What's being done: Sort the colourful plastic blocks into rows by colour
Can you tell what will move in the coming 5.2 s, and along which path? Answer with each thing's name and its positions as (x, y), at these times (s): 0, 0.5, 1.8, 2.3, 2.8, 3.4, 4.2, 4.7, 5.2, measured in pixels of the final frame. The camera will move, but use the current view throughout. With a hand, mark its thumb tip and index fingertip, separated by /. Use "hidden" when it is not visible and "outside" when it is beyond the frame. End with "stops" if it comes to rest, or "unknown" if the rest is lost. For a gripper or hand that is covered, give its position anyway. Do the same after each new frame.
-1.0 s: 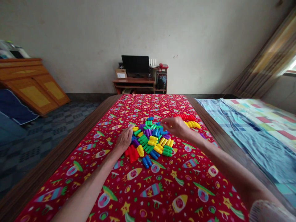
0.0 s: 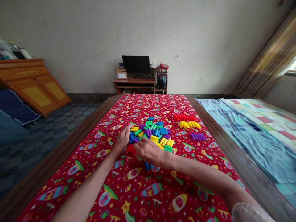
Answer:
red plastic block: (132, 149) (150, 135) (190, 116) stops
red plastic block: (130, 150) (130, 150) (130, 150) (130, 150) (130, 154) (148, 133) (183, 114) stops
yellow plastic block: (154, 139) (154, 139) (154, 139) (154, 139) (154, 139) (154, 139) (154, 139) (153, 140) (162, 133)
left hand: (128, 127)/(133, 126) (147, 138)/(147, 135) (125, 131)/(130, 128) (124, 131)/(130, 128) stops
right hand: (138, 150)/(137, 152) (149, 133)/(149, 132) (191, 114)/(190, 113) (189, 110)/(187, 110) (135, 155)/(137, 153) (147, 139)/(149, 134) (182, 114)/(183, 115) (155, 141)/(154, 139) (160, 137)/(158, 129)

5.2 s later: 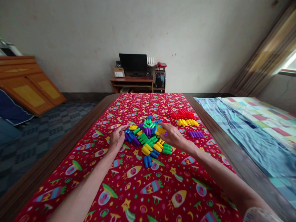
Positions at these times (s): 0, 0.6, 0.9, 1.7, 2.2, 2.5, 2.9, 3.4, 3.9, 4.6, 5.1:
yellow plastic block: (160, 131) (173, 121) hidden hidden (174, 121) stops
yellow plastic block: (158, 147) (158, 147) (158, 147) (158, 147) (158, 147) (158, 147) (158, 147) (157, 149) (171, 119) (177, 117) (175, 119)
right hand: (159, 135)/(156, 128) (174, 121)/(171, 118) (172, 123)/(170, 123) (164, 124)/(164, 125) (152, 139)/(151, 133) (147, 136)/(142, 133) (152, 136)/(145, 130) (158, 153)/(158, 149) (172, 120)/(174, 126) (179, 117)/(178, 115) (174, 120)/(173, 119)

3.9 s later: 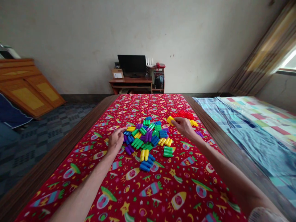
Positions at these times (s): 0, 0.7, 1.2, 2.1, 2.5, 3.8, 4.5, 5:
yellow plastic block: (170, 120) (176, 117) (175, 120) hidden hidden hidden hidden hidden
yellow plastic block: (168, 142) (168, 142) (168, 142) (186, 122) (187, 121) (187, 123) (187, 123) hidden
purple plastic block: (166, 130) (166, 130) (166, 130) (166, 130) (166, 130) hidden (183, 132) (183, 132)
right hand: (171, 121)/(173, 127) (178, 118)/(177, 115) (173, 121)/(172, 120) (184, 125)/(182, 120) (188, 123)/(183, 120) unknown

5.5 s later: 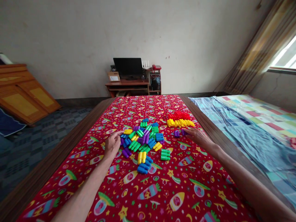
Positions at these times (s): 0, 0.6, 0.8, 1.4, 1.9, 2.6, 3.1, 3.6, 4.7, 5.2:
purple plastic block: (145, 139) (145, 139) (145, 139) (171, 133) (191, 129) (191, 131) stops
purple plastic block: hidden hidden hidden hidden (147, 134) (147, 134) (147, 134) (147, 134) (149, 125) (148, 129)
purple plastic block: hidden hidden hidden hidden hidden hidden hidden (145, 137) (144, 129) (143, 134)
left hand: (118, 137)/(124, 132) (118, 137)/(124, 133) (118, 137)/(124, 132) (118, 136)/(123, 132) (119, 137)/(124, 132) (118, 137)/(124, 133) (118, 137)/(124, 132) (118, 137)/(124, 132) (118, 135)/(123, 131) (140, 137)/(142, 133)
right hand: (186, 135)/(183, 132) (175, 139)/(171, 137) (177, 137)/(174, 137) (143, 145)/(143, 141) (193, 132)/(190, 125) (195, 135)/(189, 128) (191, 134)/(187, 127) (160, 132)/(160, 135) (146, 130)/(149, 130) (146, 133)/(145, 134)

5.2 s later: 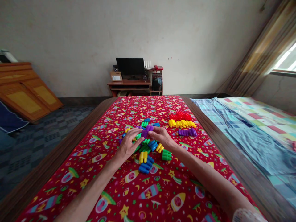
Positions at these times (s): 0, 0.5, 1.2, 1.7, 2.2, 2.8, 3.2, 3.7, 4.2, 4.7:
purple plastic block: (150, 129) (167, 115) (186, 129) (187, 130) (187, 132) (187, 132) hidden hidden hidden hidden
purple plastic block: (145, 133) (136, 133) (130, 135) (134, 133) (154, 153) (156, 161) (171, 134) (175, 132) stops
left hand: (142, 137)/(144, 132) (139, 135)/(137, 137) (131, 135)/(131, 132) (136, 134)/(134, 133) (149, 142)/(148, 147) (127, 136)/(132, 134) (126, 136)/(131, 133) (126, 136)/(131, 134) (124, 136)/(127, 130) (123, 137)/(125, 130)
right hand: (148, 132)/(147, 134) (168, 117)/(167, 112) (185, 129)/(184, 130) (171, 133)/(168, 129) (156, 143)/(156, 144) (156, 165)/(156, 161) (170, 138)/(166, 135) (177, 134)/(174, 134) (160, 128)/(160, 131) (140, 132)/(135, 130)

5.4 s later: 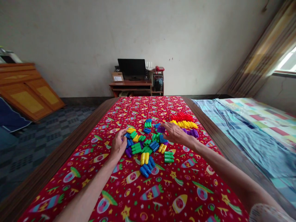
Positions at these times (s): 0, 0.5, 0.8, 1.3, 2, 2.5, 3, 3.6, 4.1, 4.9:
purple plastic block: (161, 129) (176, 133) stops
purple plastic block: (165, 142) (165, 142) (165, 142) (163, 142) (180, 131) (181, 132) (181, 132) (181, 132) (181, 132) hidden
purple plastic block: (129, 152) (129, 152) (129, 152) (129, 152) (129, 152) (129, 152) (129, 152) (141, 143) (191, 126) (180, 129)
right hand: (164, 134)/(161, 128) (179, 134)/(175, 132) (170, 140)/(170, 142) (163, 146)/(163, 143) (179, 129)/(180, 130) (169, 139)/(171, 144) (143, 145)/(143, 146) (142, 145)/(140, 143) (190, 125)/(191, 129) (178, 127)/(176, 130)

